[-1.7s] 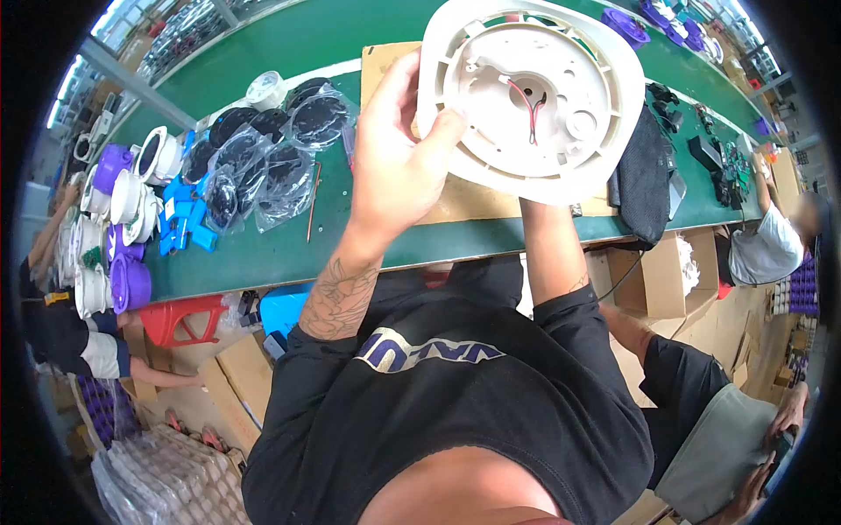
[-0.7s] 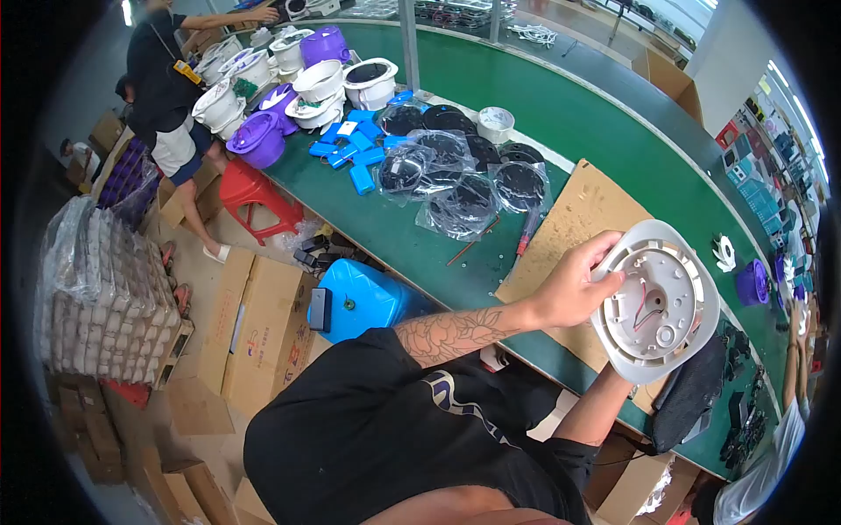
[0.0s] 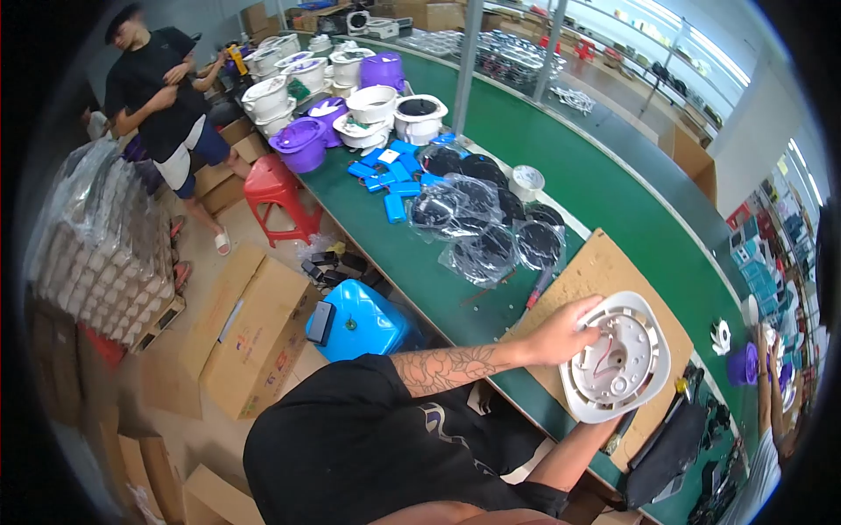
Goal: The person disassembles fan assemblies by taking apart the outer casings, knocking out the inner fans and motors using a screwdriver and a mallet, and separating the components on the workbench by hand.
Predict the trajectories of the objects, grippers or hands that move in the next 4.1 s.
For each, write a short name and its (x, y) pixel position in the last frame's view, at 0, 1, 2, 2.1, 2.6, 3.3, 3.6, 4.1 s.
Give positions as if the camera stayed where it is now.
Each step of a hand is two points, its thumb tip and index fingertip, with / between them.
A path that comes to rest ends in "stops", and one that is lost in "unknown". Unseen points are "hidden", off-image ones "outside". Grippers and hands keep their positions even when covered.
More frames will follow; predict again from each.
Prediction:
white fan motor housing: (615, 357) (612, 363) (611, 369) (611, 368) (608, 368) (606, 382) stops
left hand: (601, 335)/(615, 313) (596, 343)/(612, 325) (602, 342)/(611, 326) (605, 344)/(614, 328) (603, 347)/(611, 322) (597, 360)/(612, 331) (598, 364)/(615, 335) (599, 364)/(619, 342)

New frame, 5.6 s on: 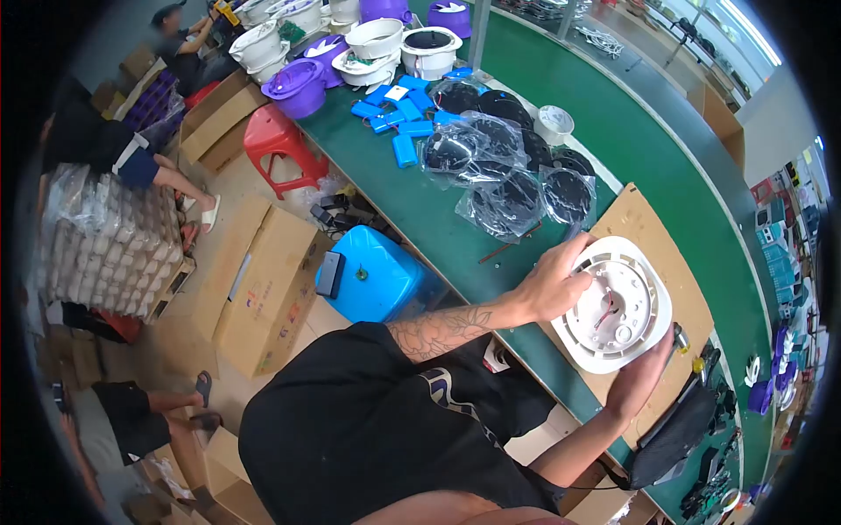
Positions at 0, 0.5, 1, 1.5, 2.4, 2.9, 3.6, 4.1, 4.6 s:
white fan motor housing: (611, 304) (643, 304) (638, 300) (633, 295) (628, 302) (627, 303) (633, 318) (630, 316) (618, 323)
white fan blade: hidden (609, 303) (600, 313) (594, 306) (594, 307) (589, 304) (572, 302) (580, 308) hidden
white plastic casing ring: (374, 38) (374, 38) (340, 22) (313, 30) (304, 100) (315, 61) (368, 44) stops
left hand: (586, 275)/(599, 255) (417, 49)/(411, 47) (331, 37)/(339, 31) (308, 45)/(320, 38) (307, 113)/(318, 108) (323, 74)/(331, 72) (374, 50)/(364, 62) (466, 151)/(476, 155) (603, 318)/(611, 272)
right hand: (649, 336)/(664, 308) (660, 330)/(655, 306) (654, 329)/(650, 306) (649, 321)/(642, 298) (647, 327)/(640, 303) (644, 327)/(639, 305) (644, 338)/(638, 318) (642, 338)/(634, 318) (630, 342)/(636, 324)

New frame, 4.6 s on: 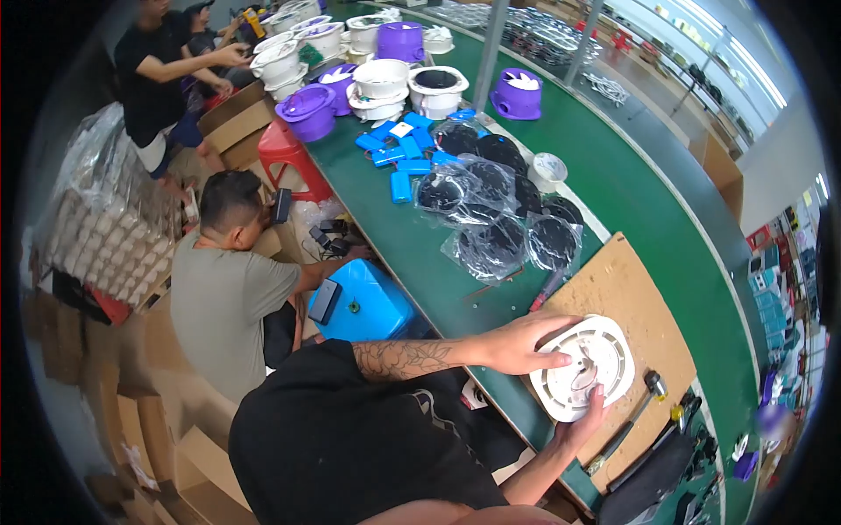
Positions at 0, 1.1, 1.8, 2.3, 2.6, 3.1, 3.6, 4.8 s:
white fan motor housing: (582, 367) (578, 376) (587, 379) (647, 332) stops
purple fan housing with circuit board: (516, 102) (516, 102) (516, 102) (516, 102) (552, 134) (627, 157) (645, 357) (611, 408)
purple plastic casing ring: (519, 87) (519, 87) (519, 87) (519, 87) (559, 118) (603, 134) (582, 331) (583, 334)
left hand: (567, 363)/(581, 319) (569, 363)/(577, 334) (578, 332)/(585, 315) (527, 89)/(520, 98) (552, 94)/(549, 105) (593, 109)/(599, 125) (598, 307)/(618, 294) (618, 307)/(613, 287)
right hand: (598, 387)/(608, 370) (590, 394)/(603, 378) (606, 389)/(608, 378) (672, 277)/(683, 281) (579, 108)/(581, 120) (635, 154)/(639, 152) (626, 409)/(667, 361) (673, 381)/(679, 381)

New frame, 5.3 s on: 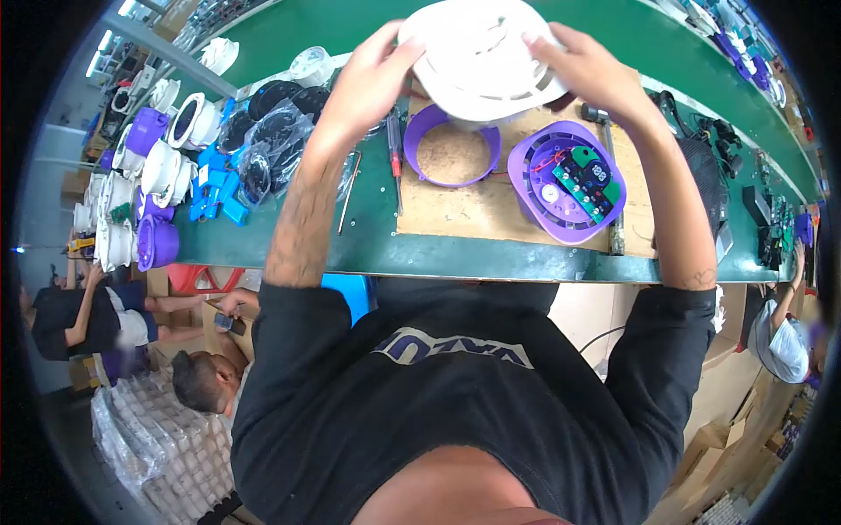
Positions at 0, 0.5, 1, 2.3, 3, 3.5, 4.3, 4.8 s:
white fan motor housing: (484, 55) (453, 137) (453, 137) (453, 137) (453, 137) (453, 137) (453, 137) (442, 115)
purple plastic casing ring: (452, 146) (452, 146) (452, 146) (452, 146) (452, 146) (452, 146) (452, 146) (449, 171)
red-handled screwdriver: (396, 157) (396, 157) (388, 165) (443, 99) (458, 99) (457, 104) (384, 154) (376, 166)
yellow and black mallet: (614, 171) (614, 171) (616, 172) (567, 78) (613, 38) (590, 99) (592, 141) (603, 129)
left hand: (425, 37)/(432, 33) (390, 126)/(384, 113) (398, 141)/(385, 126) (443, 122)/(432, 82) (447, 115)/(446, 89) (449, 118)/(447, 92) (382, 173)/(359, 147) (450, 191)/(394, 122)
right hand: (525, 42)/(529, 48) (615, 124)/(634, 121) (613, 191)/(608, 193) (590, 158)/(593, 128) (624, 122)/(618, 76) (618, 161)/(610, 103) (549, 153)/(566, 110) (442, 160)/(473, 128)

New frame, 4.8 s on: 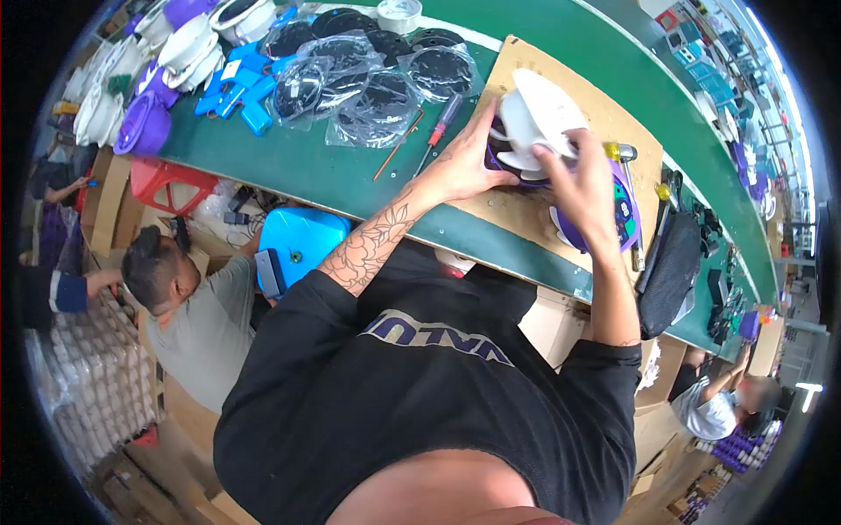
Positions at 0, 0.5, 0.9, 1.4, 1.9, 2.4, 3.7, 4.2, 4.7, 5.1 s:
white fan motor housing: (545, 115) (561, 116) (583, 105) (639, 102) (639, 64) (617, 60) (650, 94) stops
white fan blade: (515, 155) (528, 141) (525, 137) (483, 85) (533, 27) (553, 23) (595, 46) stops
white fan motor housing with blade: outside outside outside outside outside outside outside outside (621, 101) (563, 139)
left hand: (517, 180)/(492, 99) (519, 134)/(521, 128) (514, 135)/(520, 130) (442, 74)/(440, 65) (514, 20)/(507, 16) (526, 22)/(529, 16) outside outside (516, 42)/(516, 56) (500, 96)/(502, 105)
right hand: (538, 151)/(566, 138) (548, 149)/(586, 128) (574, 132)/(608, 106) (672, 118)/(675, 101) (668, 58)/(661, 57) (648, 65)/(634, 64) (684, 170)/(669, 172) (580, 43)/(619, 1) (585, 59)/(560, 65) (554, 91)/(552, 104)

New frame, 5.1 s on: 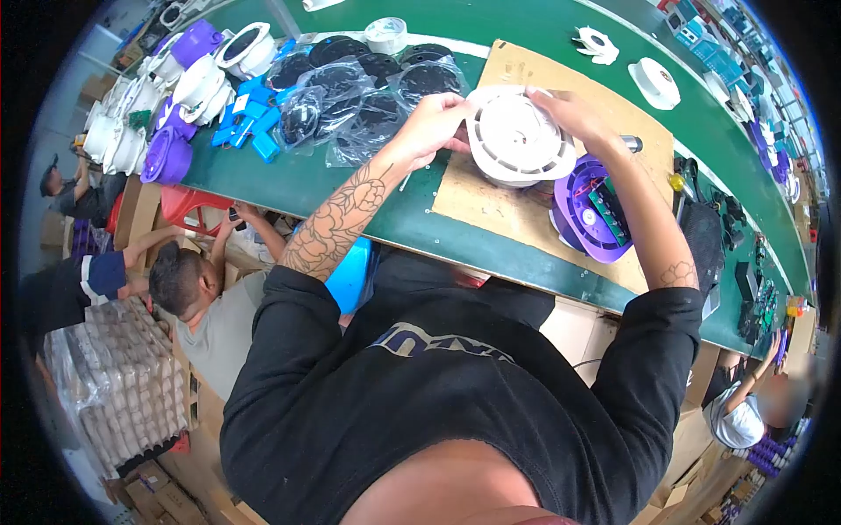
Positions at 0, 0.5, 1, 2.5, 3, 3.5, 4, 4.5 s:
purple plastic casing ring: (513, 182) (513, 182) hidden hidden hidden hidden hidden (495, 167)
red-handled screwdriver: (406, 179) (437, 128) (502, 64) (552, 117) (555, 103) (547, 102) (432, 118) hidden
yellow and black mallet: (633, 164) (633, 164) (652, 191) (702, 99) (679, 140) (763, 125) (636, 157) (618, 167)
left hand: (474, 102)/(480, 111) (446, 129)/(436, 111) (493, 52)/(492, 29) (518, 104)/(535, 97) (557, 125)/(559, 107) (547, 121)/(550, 106) (444, 121)/(428, 92) (500, 178)/(473, 95)
right hand: (530, 88)/(536, 103) (655, 189)/(669, 188) (638, 214)/(633, 208) (706, 186)/(711, 184) (684, 195)/(687, 192) (750, 176)/(751, 168) (642, 168)/(647, 156) (511, 169)/(517, 147)

